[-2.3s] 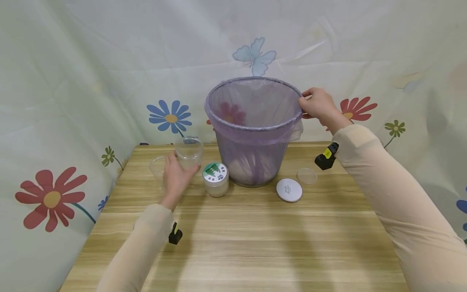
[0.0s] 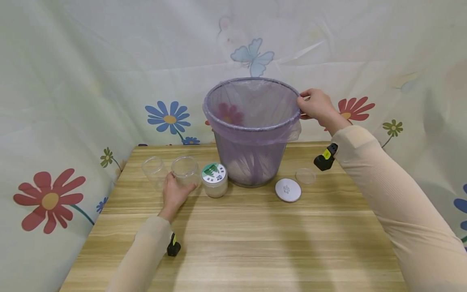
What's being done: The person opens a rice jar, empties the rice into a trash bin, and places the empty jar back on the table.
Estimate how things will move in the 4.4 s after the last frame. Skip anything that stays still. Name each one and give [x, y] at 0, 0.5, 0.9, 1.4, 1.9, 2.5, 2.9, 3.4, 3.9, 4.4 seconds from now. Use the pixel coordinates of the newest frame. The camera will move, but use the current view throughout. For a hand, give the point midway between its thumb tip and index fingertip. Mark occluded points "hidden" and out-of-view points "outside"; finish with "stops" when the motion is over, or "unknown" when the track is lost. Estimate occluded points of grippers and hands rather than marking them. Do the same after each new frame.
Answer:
left hand: [190, 177] [189, 183] [191, 190] [201, 195] [210, 194] [213, 188] [217, 183] [218, 180] [220, 181] [221, 183]
right hand: [300, 99] [298, 98] [300, 99] [303, 110] [301, 129] [294, 149] [287, 157] [281, 165] [271, 174] [270, 176]

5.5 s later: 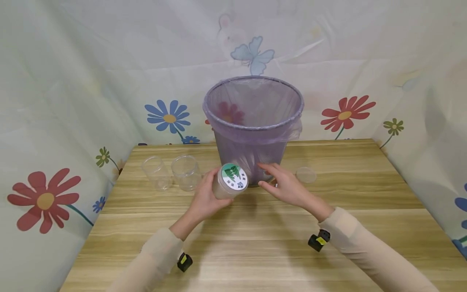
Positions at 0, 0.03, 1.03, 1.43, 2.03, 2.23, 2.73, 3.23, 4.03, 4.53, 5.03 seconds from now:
clear jar of rice: [228, 183] [229, 183] [245, 184] [247, 183] [249, 182] [249, 182] [249, 183] stops
jar lid with green and white label: [233, 176] [234, 176] [254, 179] [258, 178] [259, 176] [259, 177] [261, 179] stops
left hand: [231, 183] [231, 183] [248, 184] [251, 183] [254, 183] stops

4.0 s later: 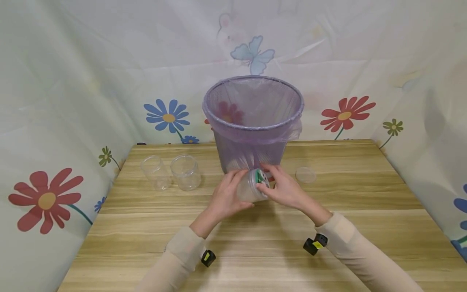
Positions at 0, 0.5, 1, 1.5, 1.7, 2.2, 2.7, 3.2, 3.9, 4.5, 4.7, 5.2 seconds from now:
right hand: [262, 174] [260, 178] [260, 182] [261, 181] [261, 175] [261, 175] [259, 180] [259, 183] [260, 176] [259, 179] [259, 181] [258, 185]

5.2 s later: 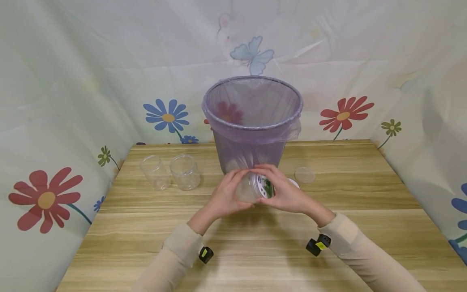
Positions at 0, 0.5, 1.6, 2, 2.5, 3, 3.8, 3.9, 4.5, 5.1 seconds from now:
clear jar of rice: [249, 187] [248, 188] [246, 185] [244, 184] [244, 188] [240, 190] [241, 190] [241, 190] [239, 189] [228, 184]
jar lid with green and white label: [263, 187] [263, 187] [268, 181] [271, 181] [283, 179] [299, 185] [313, 193] [314, 193] [315, 195] [317, 196]
left hand: [254, 187] [253, 186] [252, 185] [250, 184] [246, 186] [242, 187] [243, 189] [243, 189] [242, 189] [231, 183]
right hand: [257, 185] [257, 186] [261, 179] [265, 178] [278, 177] [294, 181] [308, 190] [309, 191] [308, 194] [310, 181]

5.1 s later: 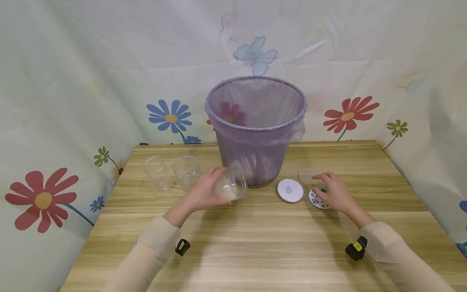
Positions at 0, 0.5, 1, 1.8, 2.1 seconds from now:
clear jar of rice: [231, 185] [216, 179] [204, 166] [186, 140] [181, 129]
left hand: [233, 184] [218, 177] [206, 166] [189, 141] [183, 130]
right hand: [314, 182] [311, 166] [308, 148] [315, 111] [314, 103]

